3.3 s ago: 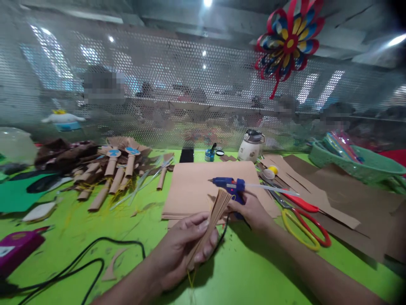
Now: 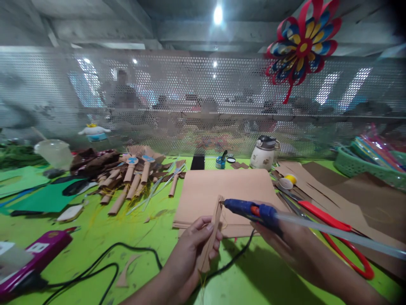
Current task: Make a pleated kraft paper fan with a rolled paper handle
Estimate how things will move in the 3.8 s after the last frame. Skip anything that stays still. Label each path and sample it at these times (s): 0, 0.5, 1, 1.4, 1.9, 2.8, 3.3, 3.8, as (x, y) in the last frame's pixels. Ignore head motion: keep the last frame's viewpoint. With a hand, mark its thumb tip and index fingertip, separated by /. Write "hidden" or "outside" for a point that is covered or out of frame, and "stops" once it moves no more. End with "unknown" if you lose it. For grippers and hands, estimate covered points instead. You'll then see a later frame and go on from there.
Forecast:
right hand: (259, 223)/(253, 221) (258, 224)/(253, 223) (259, 218)/(255, 218) (259, 222)/(254, 222) (260, 218)/(260, 223) (257, 232)/(255, 233) stops

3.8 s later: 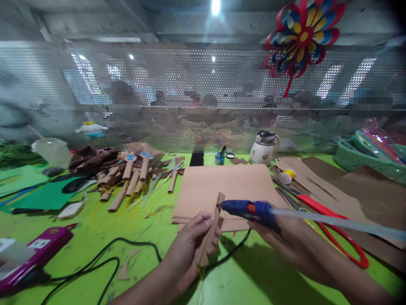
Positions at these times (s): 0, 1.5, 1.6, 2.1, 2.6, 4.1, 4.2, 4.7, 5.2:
blue hot glue gun: (252, 210) (253, 210) (252, 213) (253, 210) (252, 213) (228, 173) (227, 173) (224, 178) (224, 178)
folded pleated kraft paper fan: (211, 230) (210, 229) (210, 229) (211, 230) (212, 231) (206, 227) (206, 229) (214, 230) (219, 250)
left hand: (214, 221)/(218, 219) (213, 221)/(217, 220) (213, 221)/(216, 220) (214, 223)/(217, 220) (214, 223)/(217, 221) (211, 214)/(211, 221) (211, 214)/(210, 221) (220, 221)/(220, 225) (224, 226)/(228, 234)
right hand: (255, 226)/(253, 225) (254, 222)/(255, 232) (254, 226)/(256, 236) (255, 223)/(259, 233) (254, 226)/(259, 234) (233, 180)/(234, 174) (238, 181)/(238, 173) (220, 213)/(226, 183) (225, 214)/(226, 186)

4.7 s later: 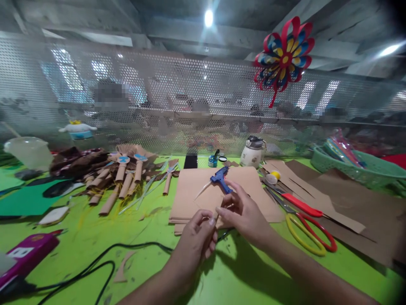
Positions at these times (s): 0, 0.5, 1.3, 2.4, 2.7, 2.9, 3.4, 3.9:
folded pleated kraft paper fan: (213, 225) (217, 243) (216, 228) (214, 244) (218, 237) (222, 227) (219, 228) (218, 226)
left hand: (217, 217)/(217, 221) (221, 221)/(225, 229) (223, 222)/(224, 231) (227, 229)/(225, 241) (227, 227)/(228, 240) (227, 228)/(227, 241) (225, 226)/(226, 235) (225, 225)/(228, 231)
right hand: (218, 209)/(222, 183) (222, 210)/(222, 186) (223, 211)/(219, 195) (222, 213)/(219, 198) (227, 205)/(224, 193) (229, 200)/(227, 191) (224, 208)/(229, 184) (222, 207)/(229, 184)

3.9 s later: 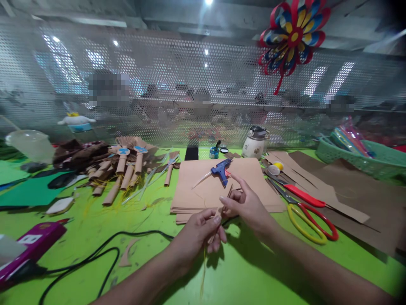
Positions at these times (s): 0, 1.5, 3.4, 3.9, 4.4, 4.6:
folded pleated kraft paper fan: (218, 215) (216, 222) hidden hidden (225, 243) (225, 239)

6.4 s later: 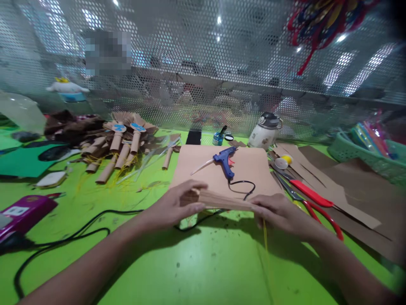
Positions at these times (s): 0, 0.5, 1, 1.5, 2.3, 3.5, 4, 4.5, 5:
folded pleated kraft paper fan: (225, 201) (225, 189) (211, 201) (195, 188) (194, 193) (180, 177) (197, 195) (185, 192) (182, 196)
left hand: (204, 202)/(208, 191) (210, 195)/(217, 202) (213, 194)/(214, 196) (197, 184)/(200, 186) (195, 185)/(197, 190) (178, 174)/(185, 175) (201, 192)/(200, 185) (188, 183)/(189, 176) (187, 184)/(201, 177)
right hand: (252, 209)/(253, 222) (242, 205)/(235, 209) (223, 223)/(217, 227) (226, 225)/(223, 221) (234, 268)/(235, 281) (255, 262)/(243, 252) (220, 236)/(213, 238) (225, 251)/(230, 261) (220, 298)/(224, 300)

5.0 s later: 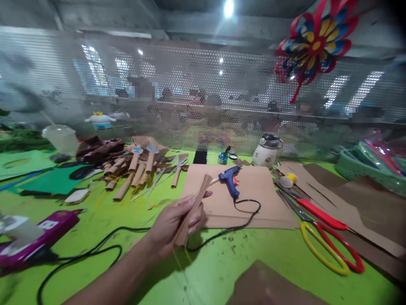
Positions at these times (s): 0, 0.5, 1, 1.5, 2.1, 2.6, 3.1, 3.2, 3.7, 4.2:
folded pleated kraft paper fan: (193, 211) (204, 226) (200, 227) (203, 237) (216, 239) (208, 241) (204, 237) (204, 236) (209, 244) (202, 231)
short piece of yellow string: hidden hidden (230, 179) (255, 168) (268, 189) hidden hidden hidden hidden hidden
left hand: (197, 200)/(210, 194) (210, 211)/(223, 216) (208, 213)/(215, 227) (215, 218)/(215, 234) (227, 239)/(224, 246) (220, 224)/(222, 240) (219, 220)/(220, 235) (218, 220)/(218, 235) (223, 228)/(222, 247) (215, 216)/(214, 233)
right hand: outside (240, 240)/(227, 245) (225, 166)/(221, 173) (257, 153)/(250, 161) (270, 170)/(263, 184) (270, 178)/(272, 188) (243, 215)/(242, 220) (245, 208)/(247, 219) (256, 189)/(260, 198) (259, 194)/(254, 186)

